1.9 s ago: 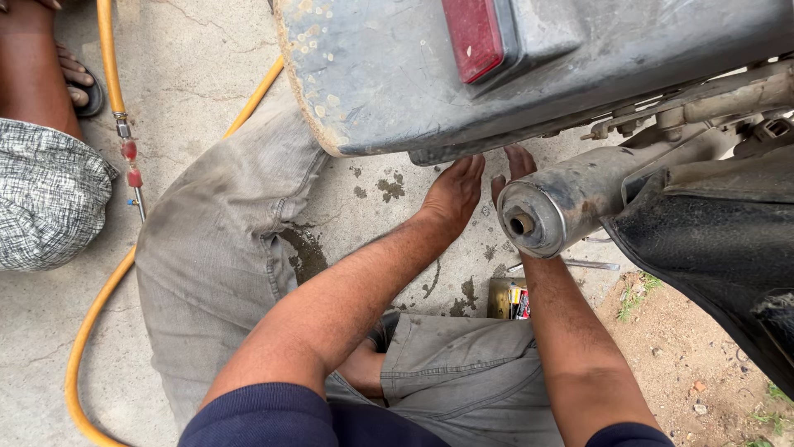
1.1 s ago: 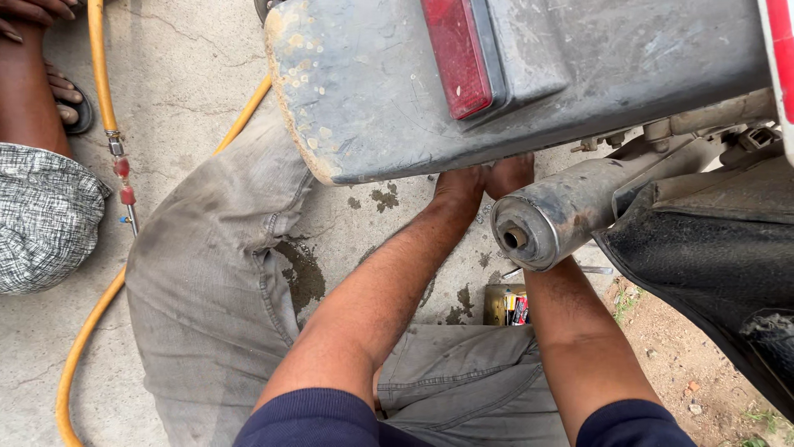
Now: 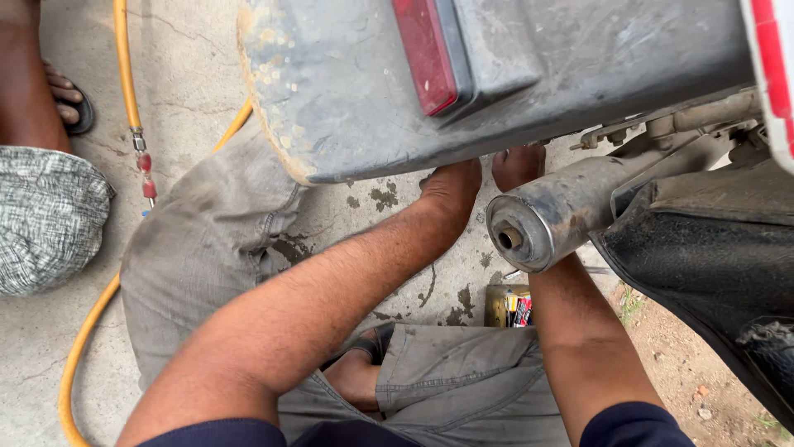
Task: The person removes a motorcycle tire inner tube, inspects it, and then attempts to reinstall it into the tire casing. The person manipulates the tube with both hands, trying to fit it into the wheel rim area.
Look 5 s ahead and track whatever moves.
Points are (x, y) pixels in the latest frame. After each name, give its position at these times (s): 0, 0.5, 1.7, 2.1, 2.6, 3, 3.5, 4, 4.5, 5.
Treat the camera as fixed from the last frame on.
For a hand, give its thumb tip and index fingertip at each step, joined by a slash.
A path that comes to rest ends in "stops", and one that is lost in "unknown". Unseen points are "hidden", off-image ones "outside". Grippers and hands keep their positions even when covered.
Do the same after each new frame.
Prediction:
left hand: (438, 184)/(449, 162) (438, 181)/(446, 156) (393, 170)/(425, 153) (446, 162)/(460, 138) (447, 206)/(458, 178) (414, 179)/(444, 159) (455, 158)/(465, 134) (448, 189)/(452, 170) (473, 183)/(471, 164) (466, 168)/(462, 149)
right hand: (505, 151)/(510, 143) (505, 157)/(512, 140) (453, 171)/(467, 129) (455, 162)/(466, 141) (480, 161)/(483, 135) (469, 167)/(483, 128) (465, 157)/(477, 137) (484, 140)/(490, 135) (496, 149)/(510, 138) (476, 151)/(493, 128)

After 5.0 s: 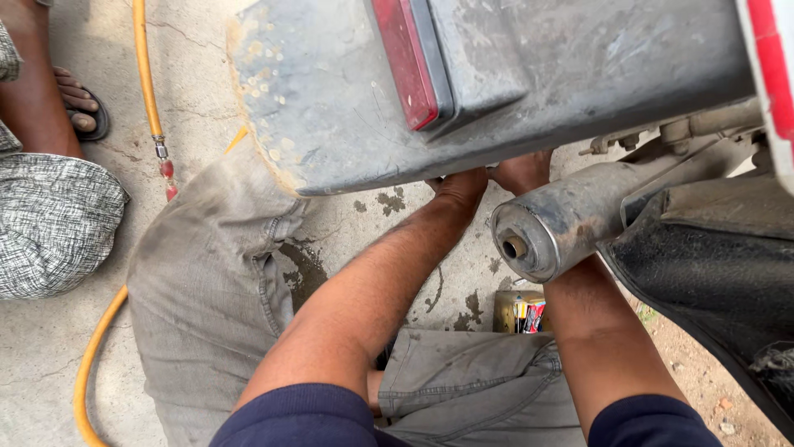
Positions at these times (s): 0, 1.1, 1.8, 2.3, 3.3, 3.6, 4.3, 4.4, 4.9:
motorcycle rear wheel with black tire: hidden (459, 169) (458, 165) (452, 166) (431, 181) (431, 182) (431, 185) (432, 189) (434, 181)
left hand: (470, 171)/(465, 151) (465, 207)/(475, 171) (464, 230)/(465, 196) (448, 239)/(463, 202) (448, 175)/(462, 146) (455, 205)/(470, 171) (411, 183)/(444, 161) (411, 183)/(437, 162) (416, 173)/(448, 155)
right hand: (479, 154)/(497, 129) (493, 183)/(512, 148) (450, 156)/(448, 146) (452, 152)/(457, 143) (486, 165)/(488, 147) (508, 147)/(515, 127) (485, 138)/(498, 116) (473, 136)/(486, 114) (456, 153)/(467, 134)

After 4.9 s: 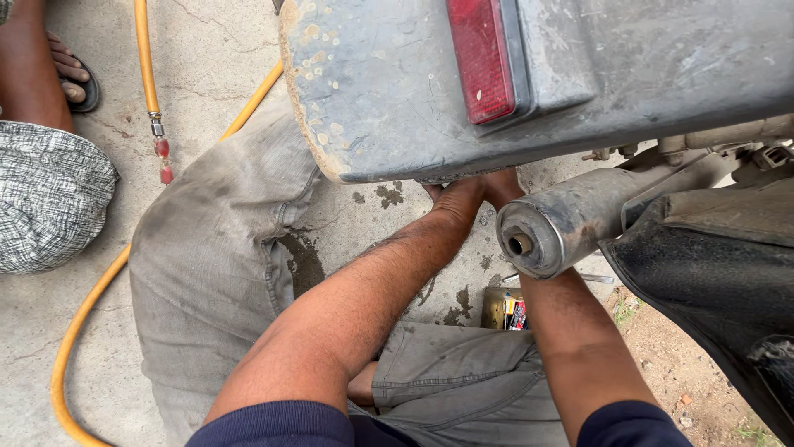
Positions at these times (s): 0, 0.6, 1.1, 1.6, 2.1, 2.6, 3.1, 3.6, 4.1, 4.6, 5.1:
motorcycle rear wheel with black tire: (440, 181) (464, 170) (485, 159) (487, 162) (489, 164) (488, 162) (487, 160) (485, 158) hidden hidden hidden
left hand: (425, 171)/(457, 157) (479, 179)/(483, 158) (416, 176)/(457, 157) (457, 172)/(460, 162) (469, 195)/(474, 167) (418, 171)/(446, 161) (473, 177)/(476, 154) (417, 176)/(449, 163) (478, 183)/(484, 166) (450, 188)/(465, 174) (451, 175)/(466, 157)
right hand: (463, 156)/(475, 138) (486, 162)/(497, 141) (475, 185)/(490, 154) (481, 173)/(491, 145) (479, 180)/(494, 142) (472, 179)/(493, 146) (493, 161)/(502, 150) (488, 178)/(497, 156) (475, 154)/(484, 142) (483, 161)/(493, 148) (480, 171)/(488, 153)

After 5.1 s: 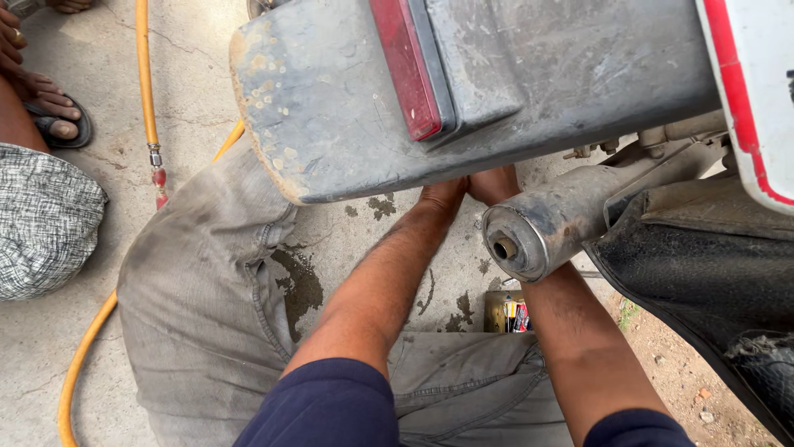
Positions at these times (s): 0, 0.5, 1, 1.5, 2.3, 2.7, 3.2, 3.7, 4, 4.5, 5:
motorcycle rear wheel with black tire: hidden hidden hidden (465, 150) (477, 142) (475, 138) (457, 131) (477, 137) (476, 128) (483, 141) (496, 142)
long steel tire lever: (586, 274) (586, 274) (586, 274) (586, 274) (586, 274) (586, 274) (565, 270) (556, 273) (477, 293) (401, 254) (394, 235)
left hand: (438, 177)/(451, 158) (437, 200)/(448, 188) (447, 184)/(450, 166) (453, 156)/(411, 162) (443, 168)/(407, 161) (441, 163)/(399, 162) (425, 171)/(372, 130) (423, 179)/(391, 146) (418, 179)/(379, 141) (419, 184)/(393, 147) (413, 175)/(411, 150)
right hand: (464, 170)/(470, 152) (466, 168)/(475, 144) (464, 170)/(466, 154) (472, 179)/(477, 145) (449, 195)/(444, 150) (444, 206)/(445, 159) (543, 271)/(546, 260) (524, 261)/(526, 253) (460, 271)/(461, 252) (468, 256)/(470, 255) (453, 121)/(455, 110)

